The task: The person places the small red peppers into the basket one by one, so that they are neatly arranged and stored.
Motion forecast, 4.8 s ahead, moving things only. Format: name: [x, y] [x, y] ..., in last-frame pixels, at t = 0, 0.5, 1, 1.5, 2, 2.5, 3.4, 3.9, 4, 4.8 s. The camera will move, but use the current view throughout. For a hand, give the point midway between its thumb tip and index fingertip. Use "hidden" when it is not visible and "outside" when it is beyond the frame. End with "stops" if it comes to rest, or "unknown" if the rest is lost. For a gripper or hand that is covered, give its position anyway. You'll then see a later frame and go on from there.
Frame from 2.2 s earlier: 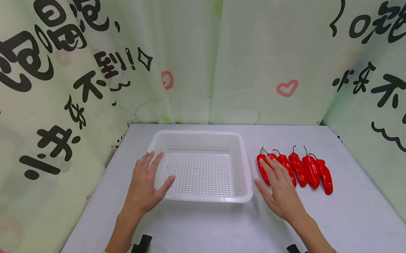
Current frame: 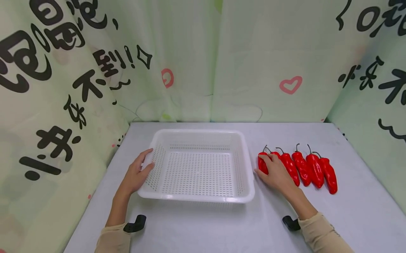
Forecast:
small red pepper: [263, 164] [261, 164] [262, 164] [262, 155] [265, 142] [254, 138] [223, 141] [212, 145] [209, 146] [186, 153]
right hand: [262, 163] [260, 164] [261, 164] [261, 156] [263, 144] [253, 139] [223, 142] [212, 146] [209, 146] [187, 153]

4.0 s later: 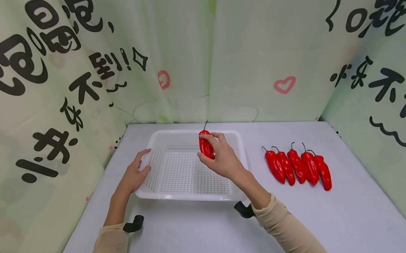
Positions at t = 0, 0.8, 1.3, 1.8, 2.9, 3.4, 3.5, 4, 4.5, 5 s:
small red pepper: [206, 145] [183, 153] [175, 159] [171, 161] [164, 175] stops
right hand: [206, 146] [183, 153] [176, 153] [174, 153] [176, 156] [188, 148] [189, 148] [198, 149] [214, 149] [235, 146]

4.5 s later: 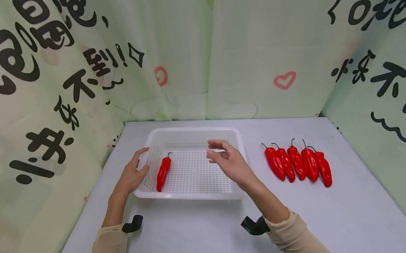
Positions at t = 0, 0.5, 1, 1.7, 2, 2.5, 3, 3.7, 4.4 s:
right hand: [214, 147] [235, 144] [253, 143] [272, 146] [275, 149] [277, 152] [274, 153] [271, 159] [271, 160]

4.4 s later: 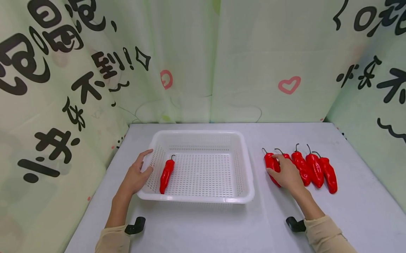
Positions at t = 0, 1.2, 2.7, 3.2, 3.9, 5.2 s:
small red pepper: [273, 167] [274, 157] [252, 149] [237, 148] [218, 151] [193, 165]
right hand: [275, 164] [276, 154] [255, 144] [241, 144] [222, 146] [199, 157]

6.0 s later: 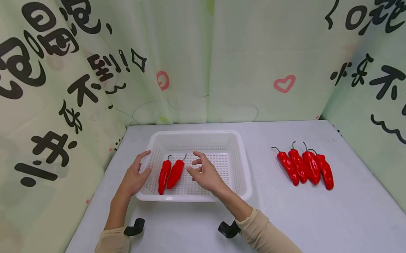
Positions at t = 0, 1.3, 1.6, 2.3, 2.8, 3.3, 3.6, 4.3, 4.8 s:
right hand: [195, 160] [211, 155] [218, 153] [237, 152] [248, 152] [254, 154] [258, 154] [271, 155] [280, 158]

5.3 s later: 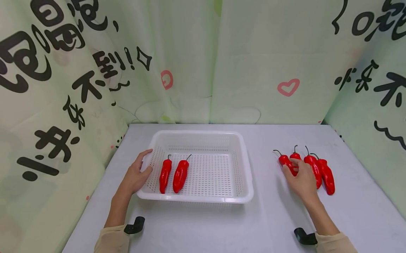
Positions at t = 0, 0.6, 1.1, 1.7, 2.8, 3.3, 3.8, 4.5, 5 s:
small red pepper: [288, 167] [287, 166] [282, 169] [282, 170] [280, 166] [276, 164] [268, 161] [252, 157] [237, 160]
right hand: [290, 164] [291, 162] [286, 167] [284, 169] [283, 163] [279, 161] [270, 155] [258, 151] [245, 153]

